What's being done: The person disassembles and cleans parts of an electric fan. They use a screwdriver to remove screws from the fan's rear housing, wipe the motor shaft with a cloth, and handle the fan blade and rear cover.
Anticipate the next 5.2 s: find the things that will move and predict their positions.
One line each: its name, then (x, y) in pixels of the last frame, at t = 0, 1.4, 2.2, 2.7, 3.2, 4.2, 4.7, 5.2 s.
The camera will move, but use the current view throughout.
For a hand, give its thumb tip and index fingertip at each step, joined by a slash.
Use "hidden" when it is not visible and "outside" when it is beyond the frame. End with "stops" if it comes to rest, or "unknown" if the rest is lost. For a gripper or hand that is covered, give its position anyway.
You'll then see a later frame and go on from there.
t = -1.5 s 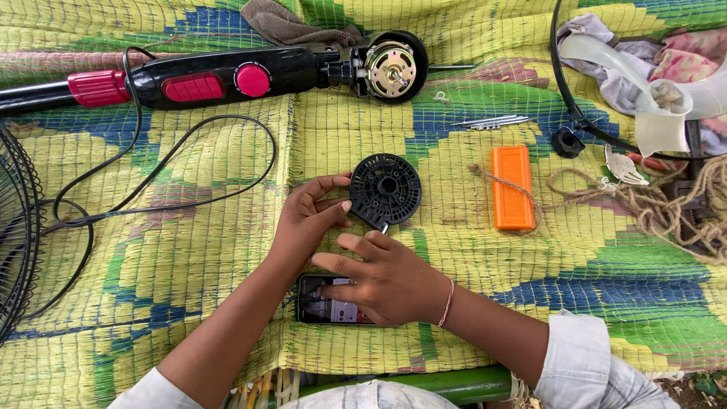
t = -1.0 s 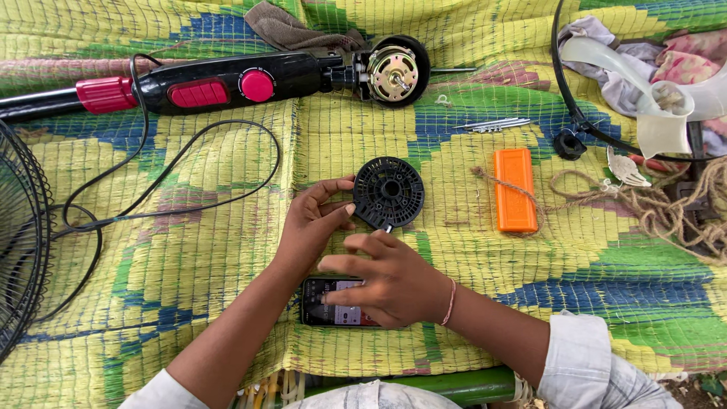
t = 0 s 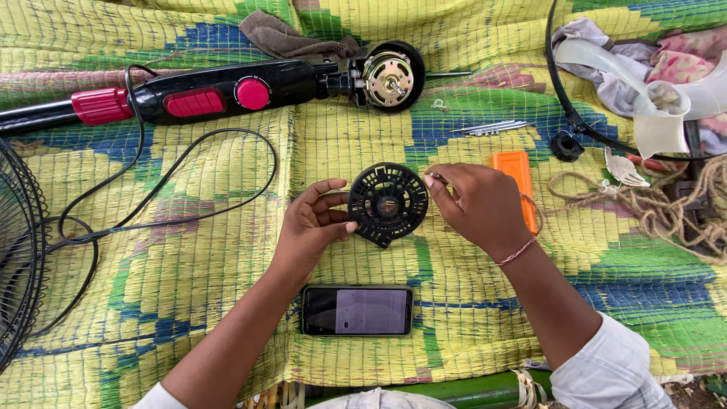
black round motor cover: (389, 203) (286, 158) (301, 153) stops
stained white cloth: (608, 70) (608, 70) (608, 70) (608, 70) (608, 70) (608, 70) (615, 3) (522, 60)
translucent white fan blade: (662, 100) (662, 100) (662, 100) (662, 100) (662, 100) (696, 83) (719, 44) (634, 73)
pink floral cloth: (687, 60) (687, 60) (687, 60) (687, 60) (687, 60) (687, 60) outside (617, 22)
left hand: (353, 226)/(344, 185) (320, 193)/(270, 148) (319, 189)/(282, 144) (315, 186)/(277, 143) (313, 186)/(276, 143) (318, 188)/(281, 144) stops
right hand: (430, 179)/(430, 170) (437, 153)/(436, 135) (431, 83)/(430, 71) (561, 73)/(566, 60) (609, 85)/(608, 78) (582, 85)/(651, 46) (620, 46)/outside (598, 84)/(588, 67)

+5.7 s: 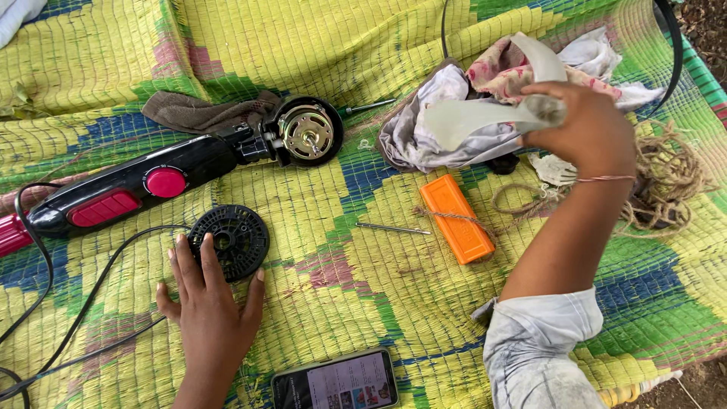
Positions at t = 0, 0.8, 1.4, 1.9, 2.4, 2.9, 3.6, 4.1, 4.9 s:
stained white cloth: (426, 119) (442, 124) (633, 92) (639, 174) (620, 276) (415, 335) (61, 289) (30, 273) (214, 223)
translucent white fan blade: (541, 111) (591, 143) stops
pink floral cloth: (517, 70) (517, 70) (626, 4) (568, 99) (551, 151) stops
black fan guard ring: (562, 48) (562, 48) (615, 50) (530, 108) stops
left hand: (258, 273)/(206, 238) (257, 275)/(204, 239) (260, 272)/(209, 238) (263, 275)/(210, 240) (260, 277)/(206, 241) (278, 292)/(241, 247) (17, 334)/outside outside (143, 276)/(118, 249)
right hand: (522, 150)/(527, 97) (488, 156)/(481, 117) (645, 62)/(640, 51) (567, 154)/(564, 138) (500, 242)/(495, 218) (390, 307)/(370, 292) (330, 300)/(308, 258) (262, 299)/(256, 290) (345, 146)/(341, 122)

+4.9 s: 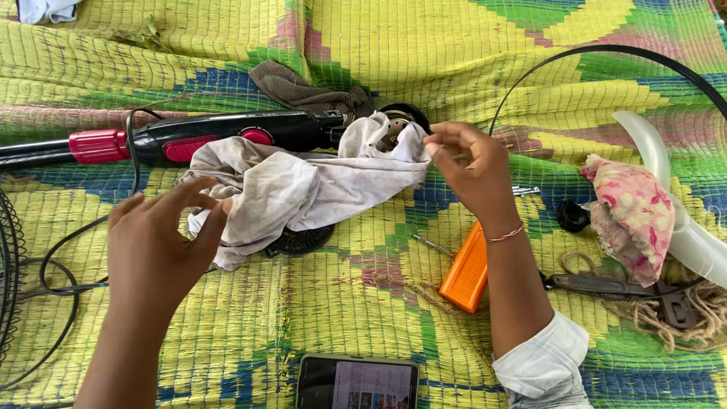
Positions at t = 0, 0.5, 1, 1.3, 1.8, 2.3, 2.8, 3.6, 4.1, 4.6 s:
small silver screwdriver: (434, 245) (434, 245) (434, 245) (434, 245) (434, 245) (450, 235) (468, 224) (443, 184) (424, 177) (405, 161)
stained white cloth: (290, 187) (294, 197) (353, 190) (355, 193) (345, 204) (350, 201) (354, 199) (344, 201) stops
left hand: (231, 214)/(217, 184) (356, 246)/(384, 195) (355, 165)/(369, 145) (350, 171)/(358, 162) (382, 190)/(387, 168) (385, 187)/(389, 163) (384, 189)/(389, 163) (385, 192)/(388, 165) (383, 194)/(388, 168) (359, 135)/(353, 95)
right hand: (433, 151)/(433, 128) (464, 285)/(452, 267) (459, 150)/(461, 132) (424, 186)/(414, 172) (418, 192)/(404, 171) (428, 253)/(438, 235) (469, 232)/(464, 223) (435, 189)/(432, 172) (418, 176)/(419, 172) (406, 177)/(415, 184)

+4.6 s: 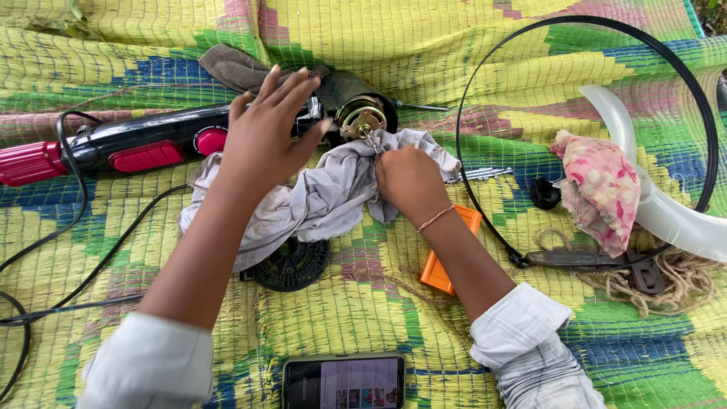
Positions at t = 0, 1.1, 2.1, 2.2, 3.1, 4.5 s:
stained white cloth: (318, 199) (319, 190) (314, 198) (314, 198) (294, 201) (253, 211)
left hand: (325, 128)/(314, 83) (339, 109)/(320, 85) (341, 113)/(323, 94) (342, 115)/(324, 94) (344, 203)/(309, 144) (352, 211)/(333, 179)
right hand: (379, 167)/(389, 173) (391, 159)/(396, 166) (360, 163)/(364, 170) (361, 167)/(368, 173) (386, 175)/(370, 161) (387, 198)/(360, 192)

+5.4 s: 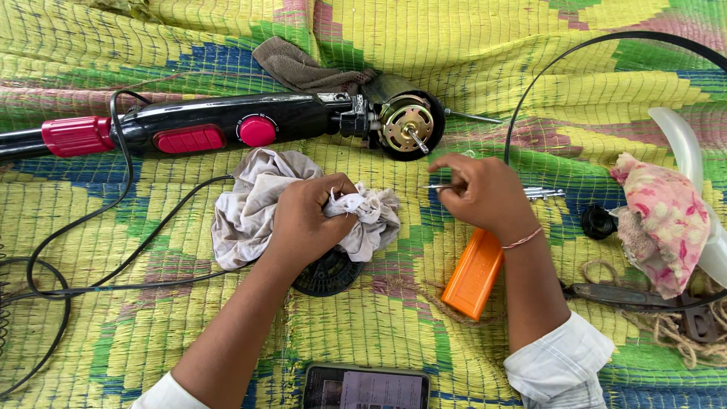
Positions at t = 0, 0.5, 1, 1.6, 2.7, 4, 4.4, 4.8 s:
small silver screwdriver: (441, 186) (415, 192) (412, 190) (413, 188) (498, 126) (463, 125) (435, 118) hidden
stained white cloth: (278, 207) (276, 206) (276, 207) (275, 207) (373, 63) (380, 135) (372, 138) (365, 141)
left hand: (352, 215)/(351, 199) (354, 213)/(351, 196) (354, 213)/(352, 197) (354, 214)/(353, 196) (453, 69)/(451, 26) (394, 119)/(389, 83) (396, 123)/(384, 78) (349, 121)/(335, 74)
right hand: (447, 191)/(431, 170) (427, 200)/(404, 166) (429, 198)/(409, 154) (427, 196)/(411, 152) (503, 151)/(503, 124) (471, 138)/(466, 141) (426, 122)/(425, 109) (421, 104)/(432, 116)

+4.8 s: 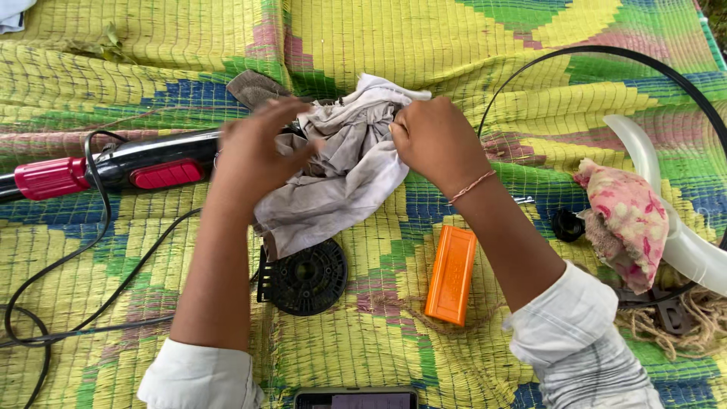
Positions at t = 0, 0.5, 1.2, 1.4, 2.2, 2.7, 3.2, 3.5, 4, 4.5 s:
small silver screwdriver: hidden hidden hidden hidden hidden (371, 190) (349, 305) (369, 306) (376, 295) (380, 293)
stained white cloth: (341, 165) (323, 164) (332, 164) (334, 167) (338, 162) (329, 157) (246, 242) (196, 268) (212, 254) (148, 259)
black and red fan body with motor: (193, 159) (193, 157) (194, 165) (194, 166) (193, 163) (170, 160) stops
left hand: (323, 147)/(306, 104) (266, 108)/(249, 135) (265, 119)/(264, 130) (264, 116)/(262, 134) (265, 117)/(262, 140) (307, 183)/(303, 106) (164, 279)/(193, 256) (130, 361)/(135, 310) (156, 286)/(151, 277) (35, 300)/(74, 292)
right hand: (391, 127)/(403, 137) (378, 116)/(376, 117) (385, 106)/(393, 112) (368, 120)/(380, 124) (412, 120)/(414, 122) (367, 194)/(368, 188) (362, 325)/(367, 300) (373, 322)/(378, 294) (382, 318)/(388, 291) (389, 312)/(389, 288)

